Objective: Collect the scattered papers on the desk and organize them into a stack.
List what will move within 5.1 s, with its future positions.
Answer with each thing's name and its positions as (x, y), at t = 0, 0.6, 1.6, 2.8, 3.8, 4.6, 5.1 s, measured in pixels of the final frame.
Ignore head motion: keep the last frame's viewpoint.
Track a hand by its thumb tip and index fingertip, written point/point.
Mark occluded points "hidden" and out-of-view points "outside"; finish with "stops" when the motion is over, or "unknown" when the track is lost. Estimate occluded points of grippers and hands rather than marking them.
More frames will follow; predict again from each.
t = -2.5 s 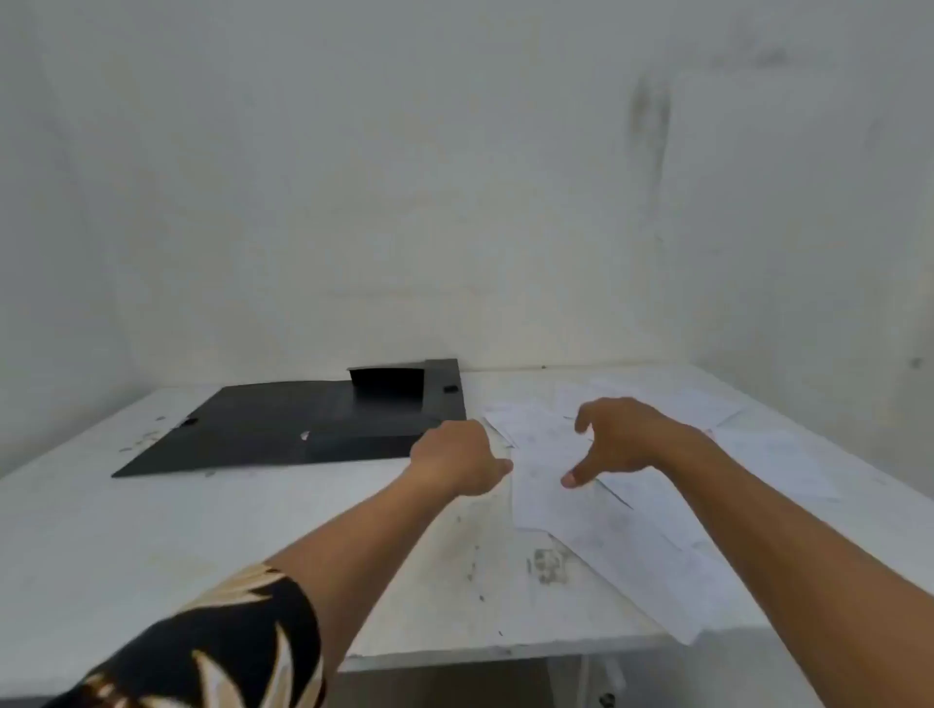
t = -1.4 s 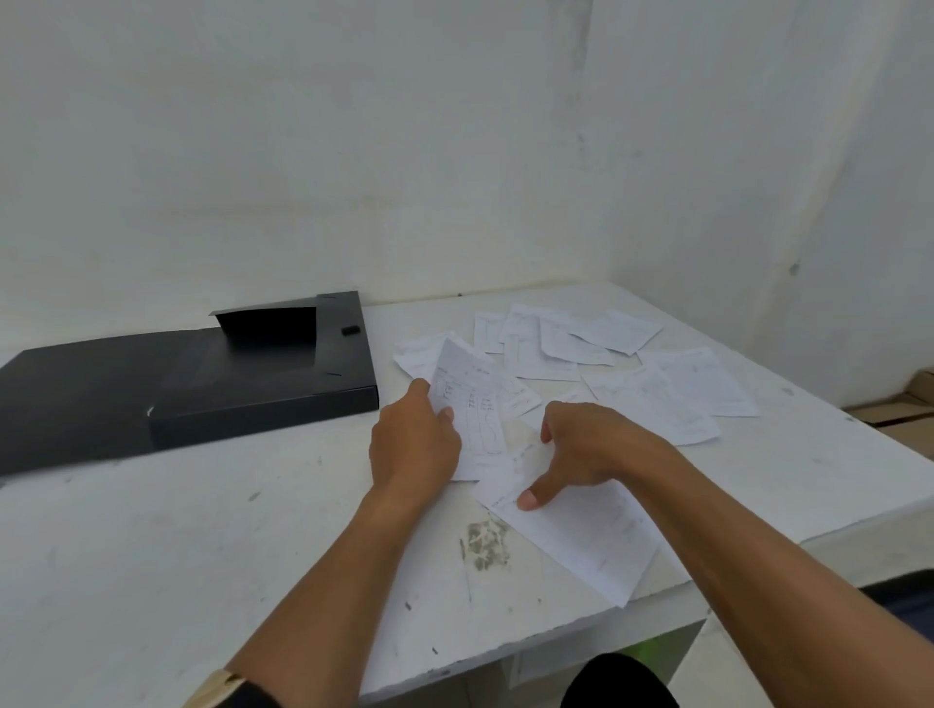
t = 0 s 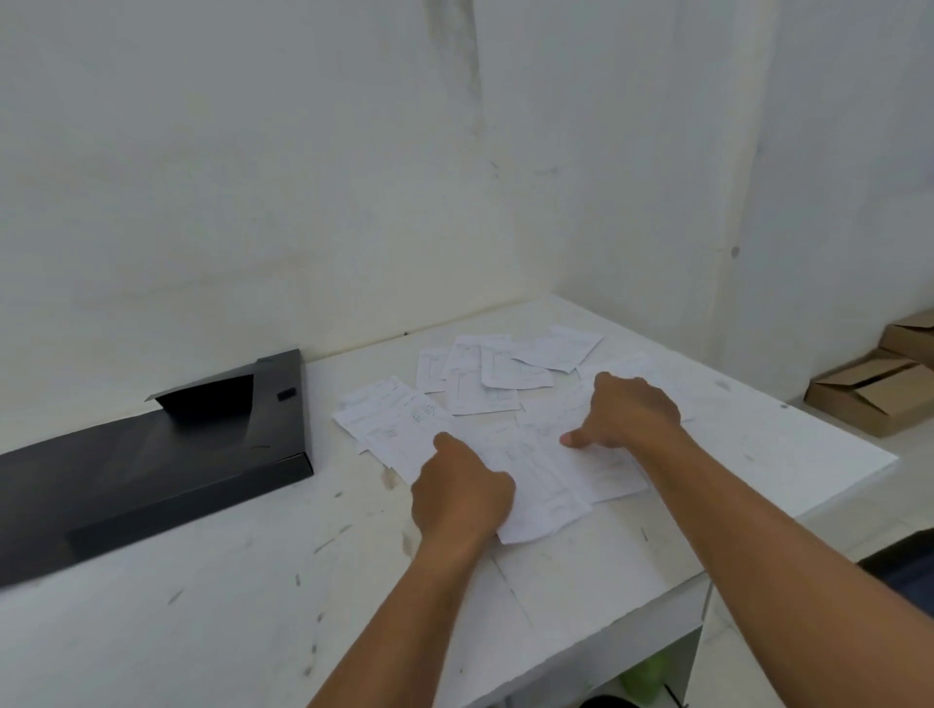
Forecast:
white paper receipts: (533, 460) (560, 466) (478, 397) (460, 352) (499, 353) (383, 373) (326, 388)
left hand: (496, 471)/(462, 453) (517, 455)/(464, 438) (432, 390)/(414, 376) (413, 331)/(411, 321) (475, 333)/(448, 310) (340, 370)/(339, 354) (289, 390)/(275, 378)
right hand: (559, 441)/(607, 395) (580, 434)/(613, 404) (628, 380)/(656, 373) (558, 337)/(580, 338) (577, 335)/(588, 348) (499, 305)/(519, 309) (436, 419)/(456, 408)

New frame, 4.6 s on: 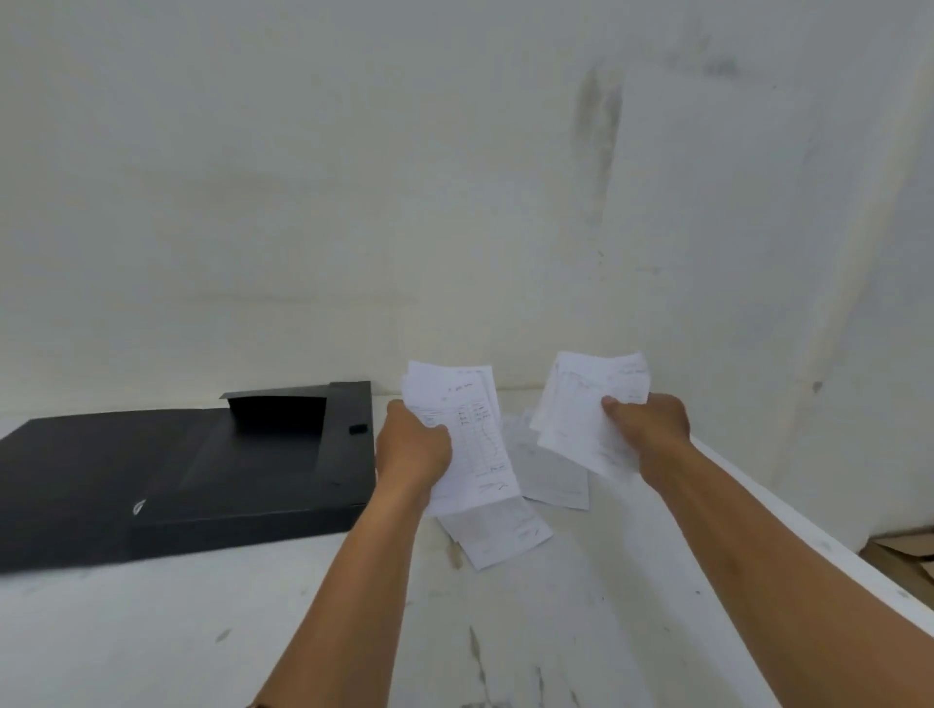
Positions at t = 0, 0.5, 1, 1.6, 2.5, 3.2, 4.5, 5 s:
white paper receipts: (474, 441) (418, 442) (420, 444) (395, 442) (387, 440) (477, 444) (573, 469) (470, 470)
left hand: (433, 427)/(433, 409) (379, 434)/(369, 419) (385, 436)/(371, 422) (360, 439)/(344, 426) (351, 434)/(333, 422) (444, 425)/(442, 415) (537, 448)/(505, 399) (449, 445)/(440, 445)
right hand: (603, 400)/(618, 407) (508, 499)/(529, 491) (515, 500)/(527, 493) (505, 513)/(507, 509) (484, 463)/(506, 457) (628, 460)/(638, 466) (665, 468)/(674, 473) (614, 478)/(628, 476)

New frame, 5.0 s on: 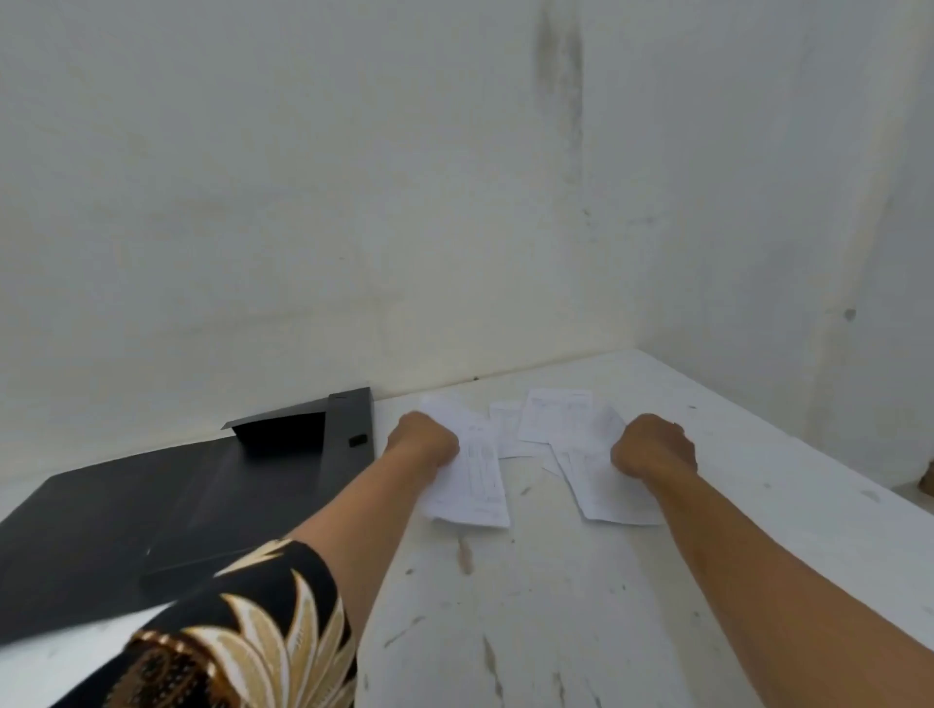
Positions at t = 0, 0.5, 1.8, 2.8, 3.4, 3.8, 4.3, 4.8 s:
white paper receipts: (474, 467) (488, 484) (466, 437) (464, 453) (568, 447) (581, 448) (596, 397) (471, 381)
left hand: (449, 445)/(440, 446) (446, 474)/(436, 465) (420, 421)/(404, 403) (421, 439)/(402, 429) (525, 427)/(502, 411) (529, 423)/(504, 414) (454, 384)/(441, 367) (429, 365)/(430, 353)
right hand: (627, 454)/(643, 448) (639, 450)/(662, 445) (591, 449)/(608, 447) (567, 425)/(586, 424) (631, 437)/(655, 440) (643, 439)/(649, 441) (636, 384)/(631, 383) (515, 352)/(509, 343)

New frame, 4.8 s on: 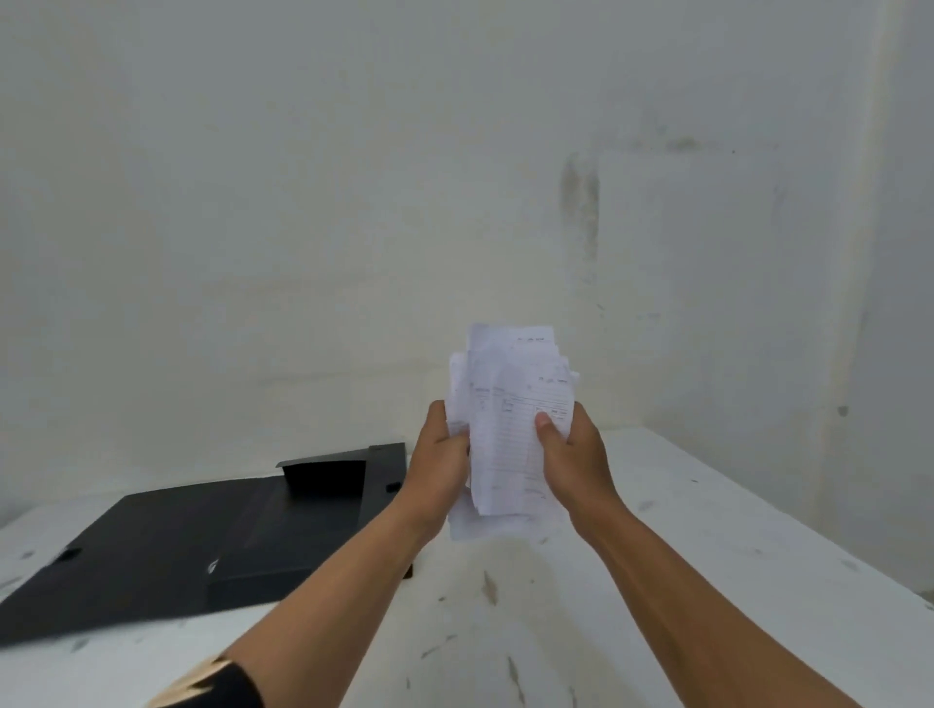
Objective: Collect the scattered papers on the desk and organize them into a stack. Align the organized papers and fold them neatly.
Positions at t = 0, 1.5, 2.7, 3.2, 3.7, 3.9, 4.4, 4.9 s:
white paper receipts: (511, 431) (429, 570) (441, 585) (432, 572) (443, 587) (437, 587) (436, 590) (428, 580)
left hand: (483, 415)/(482, 406) (418, 512)/(370, 459) (416, 524)/(406, 508) (408, 540)/(398, 524) (414, 551)/(403, 536) (417, 558)/(404, 535) (412, 570)/(403, 557) (408, 603)/(396, 571)
right hand: (545, 411)/(540, 404) (435, 501)/(463, 482) (469, 486)/(460, 489) (437, 521)/(461, 510) (477, 515)/(471, 528) (465, 531)/(456, 540) (461, 551)/(457, 536) (449, 580)/(454, 557)

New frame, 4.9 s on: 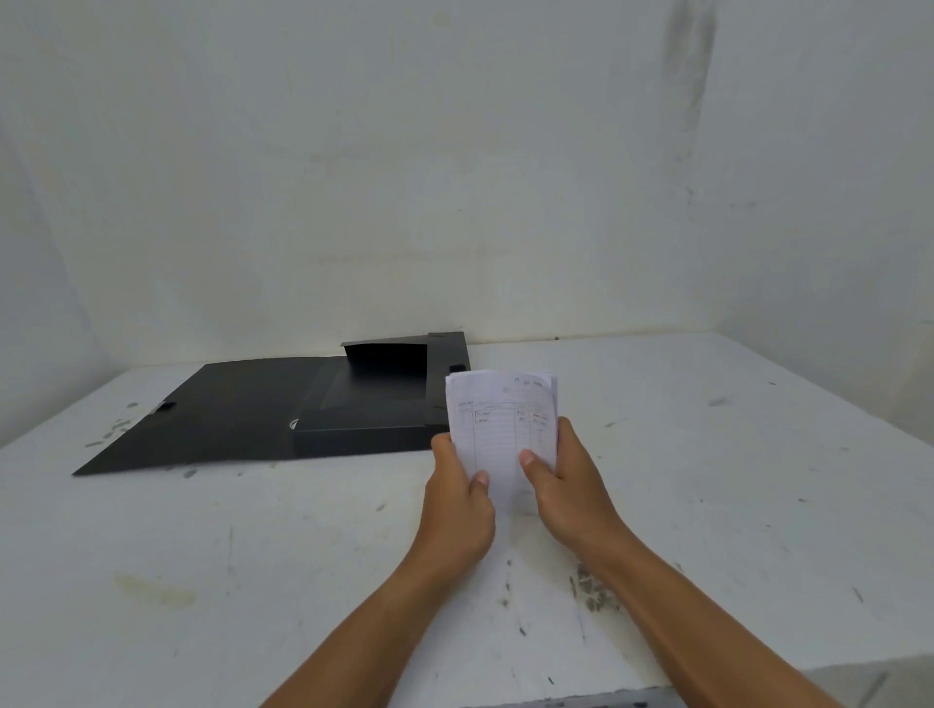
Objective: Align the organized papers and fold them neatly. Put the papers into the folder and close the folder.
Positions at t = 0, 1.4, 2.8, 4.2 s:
white paper receipts: (504, 441) (505, 443) (525, 445) (398, 376)
left hand: (486, 459)/(473, 430) (452, 423)/(445, 401) (496, 420)/(478, 393) (372, 381)/(365, 372)
right hand: (525, 442)/(528, 424) (550, 413)/(550, 417) (537, 425)/(534, 395) (389, 426)/(451, 359)

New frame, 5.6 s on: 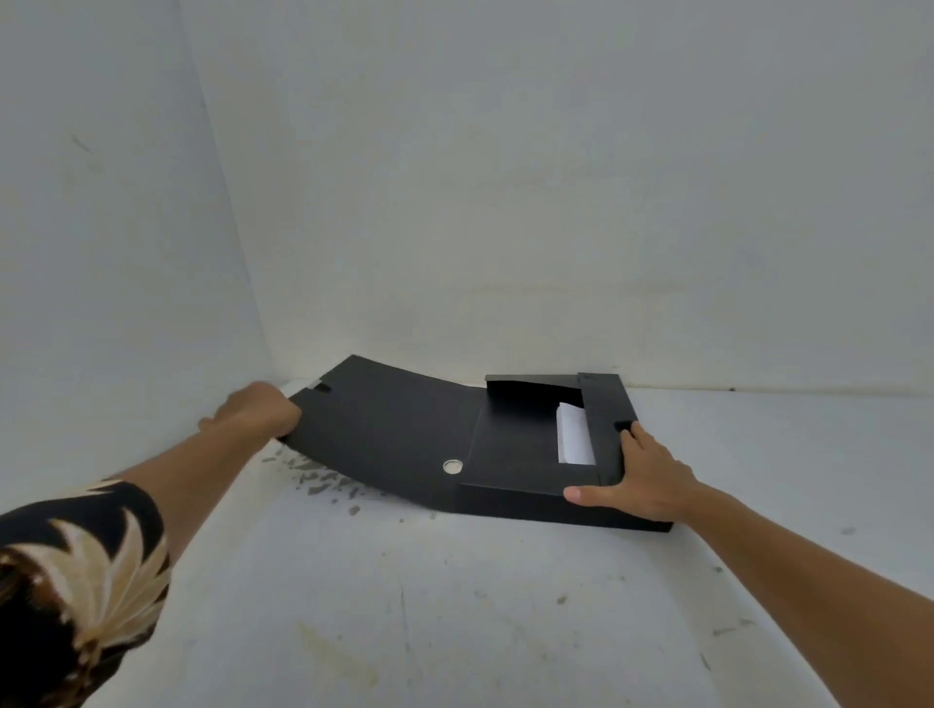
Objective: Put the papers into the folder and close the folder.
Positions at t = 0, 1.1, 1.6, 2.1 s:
black box folder: (479, 442) (553, 436) (555, 449) (553, 452)
left hand: (293, 416)/(270, 421) (593, 471)/(583, 413) (599, 511)/(590, 443) (583, 522)/(577, 456)
right hand: (563, 494)/(615, 424) (664, 471)/(674, 442) (624, 449)/(622, 437) (626, 447)/(623, 417)

